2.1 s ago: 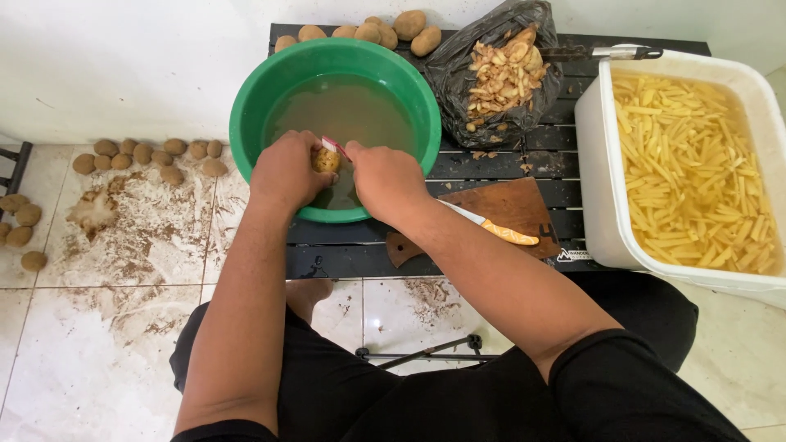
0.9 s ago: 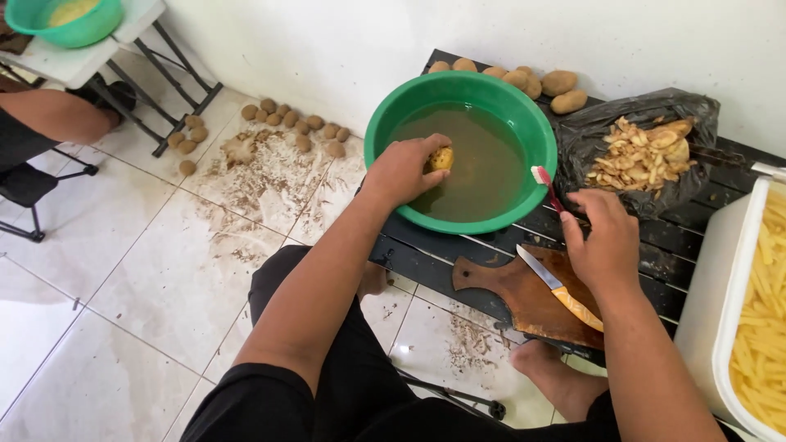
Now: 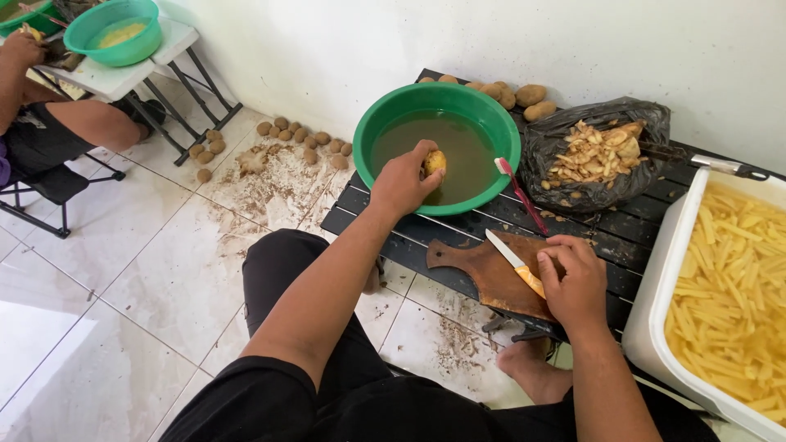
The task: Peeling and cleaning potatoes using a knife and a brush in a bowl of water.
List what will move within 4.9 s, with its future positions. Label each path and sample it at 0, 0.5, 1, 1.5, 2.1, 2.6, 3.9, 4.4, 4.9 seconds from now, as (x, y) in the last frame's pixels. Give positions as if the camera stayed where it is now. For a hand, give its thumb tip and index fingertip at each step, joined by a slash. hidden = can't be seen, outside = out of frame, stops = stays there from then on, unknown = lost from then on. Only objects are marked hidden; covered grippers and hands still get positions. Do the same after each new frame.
yellow potato: (435, 162) (439, 163) (434, 166) (434, 165) (433, 164) (434, 165) (435, 157) (436, 160) (519, 246)
metal peeler with black-tipped handle: (691, 158) (691, 158) (691, 158) (681, 148) (718, 141) (658, 174) (562, 250) (578, 234) (559, 250)
left hand: (443, 175)/(436, 152) (444, 177)/(436, 146) (440, 180)/(432, 155) (443, 179)/(431, 155) (443, 179)/(430, 156) (444, 178)/(428, 154) (447, 174)/(429, 148) (447, 177)/(431, 148) (525, 266)/(538, 225)
right hand: (542, 252)/(540, 257) (544, 231)/(537, 234) (712, 141)/(716, 135) (708, 181)/(699, 156) (756, 165)/(753, 140) (637, 213)/(653, 198) (552, 271)/(559, 274) (575, 260)/(575, 263) (556, 273)/(563, 273)

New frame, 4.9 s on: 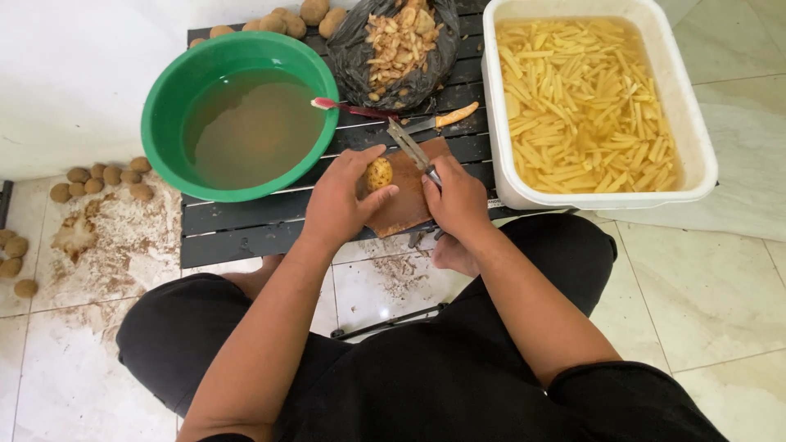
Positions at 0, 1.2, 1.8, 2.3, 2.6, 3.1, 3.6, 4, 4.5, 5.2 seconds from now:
yellow potato: (378, 174) (294, 73) outside outside outside (368, 4) (370, 5) (371, 14) (372, 26) (373, 18)
metal peeler with black-tipped handle: (416, 153) (403, 74) outside (384, 16) (383, 14) (380, 19) (384, 14) (383, 15) (385, 13) (392, 1)
left hand: (394, 188)/(382, 144) (274, 47)/(308, 50) outside outside outside outside outside outside/(390, 4) (356, 3)/(385, 13) outside/(386, 11)
right hand: (425, 175)/(431, 171) (417, 107)/(418, 111) (407, 16)/(412, 20) (402, 24)/(408, 34) (400, 24)/(411, 38) (399, 22)/(407, 34) (400, 21)/(411, 42) (400, 20)/(410, 42) (403, 17)/(411, 46) (408, 6)/(416, 38)

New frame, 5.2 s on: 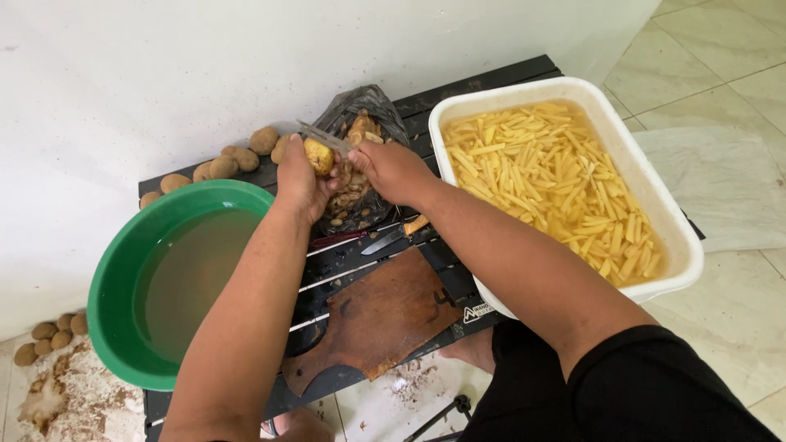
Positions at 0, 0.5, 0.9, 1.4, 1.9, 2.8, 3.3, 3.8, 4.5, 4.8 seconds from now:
yellow potato: (318, 155) (302, 145) (321, 155) (320, 151) (318, 147) (311, 141) (316, 152) (317, 151) stops
metal peeler with black-tipped handle: (333, 142) (324, 161) (329, 144) (335, 137) (341, 127) (326, 150) (327, 140) (341, 132) (324, 151) (326, 148)
left hand: (299, 140)/(330, 145) (276, 134)/(316, 131) (297, 137)/(333, 137) (300, 138)/(327, 142) (296, 129)/(329, 139) (289, 137)/(306, 131) (294, 136)/(328, 133) (296, 136)/(331, 140) (286, 137)/(313, 138) (289, 138)/(315, 138)
right hand: (348, 147)/(364, 168) (343, 162)/(361, 179) (350, 151)/(365, 171) (355, 145)/(366, 164) (359, 136)/(372, 159) (345, 157)/(357, 164) (346, 151)/(353, 142) (357, 141)/(370, 163) (347, 152)/(360, 172) (348, 151)/(362, 171)

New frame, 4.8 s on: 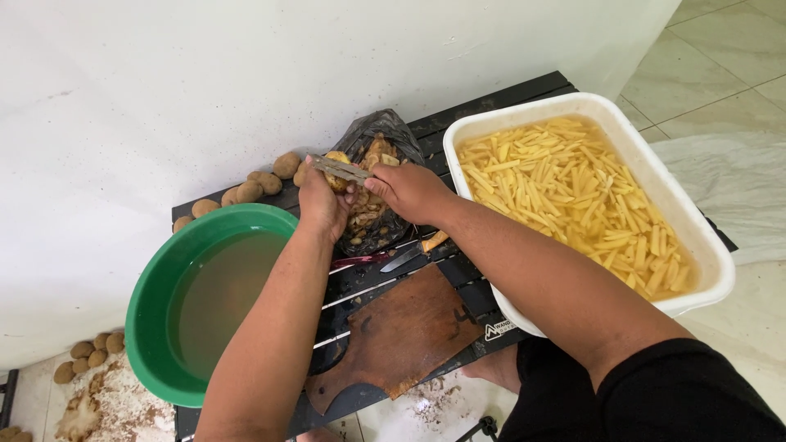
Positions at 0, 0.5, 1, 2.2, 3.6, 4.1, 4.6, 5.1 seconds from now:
metal peeler with black-tipped handle: (348, 172) (347, 170) (351, 156) (345, 182) (358, 163) (354, 161) (356, 160) (362, 156)
left hand: (313, 164)/(337, 162) (313, 160)/(340, 163) (320, 161)/(348, 165) (306, 157)/(336, 159) (321, 159)/(357, 169) (323, 163)/(352, 170) (317, 164)/(344, 167) (324, 163)/(360, 169)
right hand: (368, 174)/(381, 192) (369, 174)/(383, 193) (371, 167)/(388, 187) (365, 185)/(374, 190) (372, 171)/(390, 189) (371, 168)/(385, 187) (374, 168)/(385, 185) (379, 166)/(385, 173)

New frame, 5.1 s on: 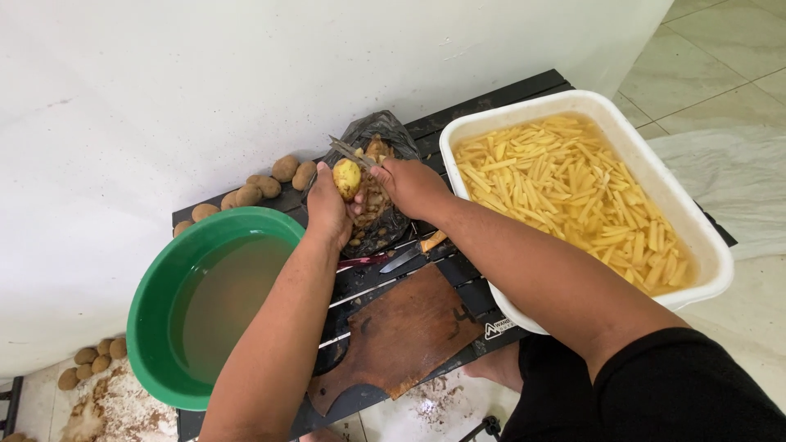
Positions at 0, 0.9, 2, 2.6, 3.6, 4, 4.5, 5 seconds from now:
yellow potato: (346, 178) (331, 169) (339, 172) (337, 176) (351, 170) (332, 170) stops
metal peeler with black-tipped handle: (359, 156) (347, 175) (355, 156) (350, 160) (369, 156) (346, 175) (349, 166) (350, 164)
left hand: (322, 164)/(358, 170) (315, 169)/(334, 169) (321, 163)/(351, 166) (319, 165)/(355, 173) (329, 165)/(334, 160) (313, 169)/(325, 165) (320, 171)/(321, 164) (316, 167)/(316, 161)
right hand: (376, 166)/(382, 173) (364, 180)/(381, 189) (372, 166)/(388, 186) (366, 172)/(383, 178) (376, 163)/(393, 183) (365, 176)/(382, 197) (368, 172)/(384, 192) (368, 171)/(383, 194)

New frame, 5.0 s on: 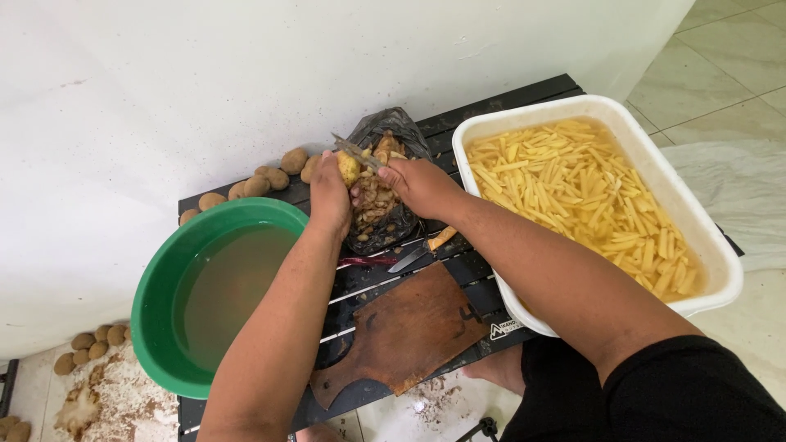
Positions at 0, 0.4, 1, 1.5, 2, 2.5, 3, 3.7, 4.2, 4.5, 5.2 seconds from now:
yellow potato: (348, 167) (345, 161) (350, 166) (340, 164) (344, 167) (357, 167) (337, 163) (343, 166) (341, 163) (346, 167) (332, 162)
left hand: (329, 159)/(328, 152) (328, 159)/(327, 153) (333, 158)/(334, 153) (322, 158)/(338, 158) (326, 157)/(341, 157) (336, 157)/(359, 156) (320, 154)/(345, 155) (322, 153)/(344, 153) (325, 153)/(326, 152) (331, 158)/(329, 156) (313, 155)/(334, 154)

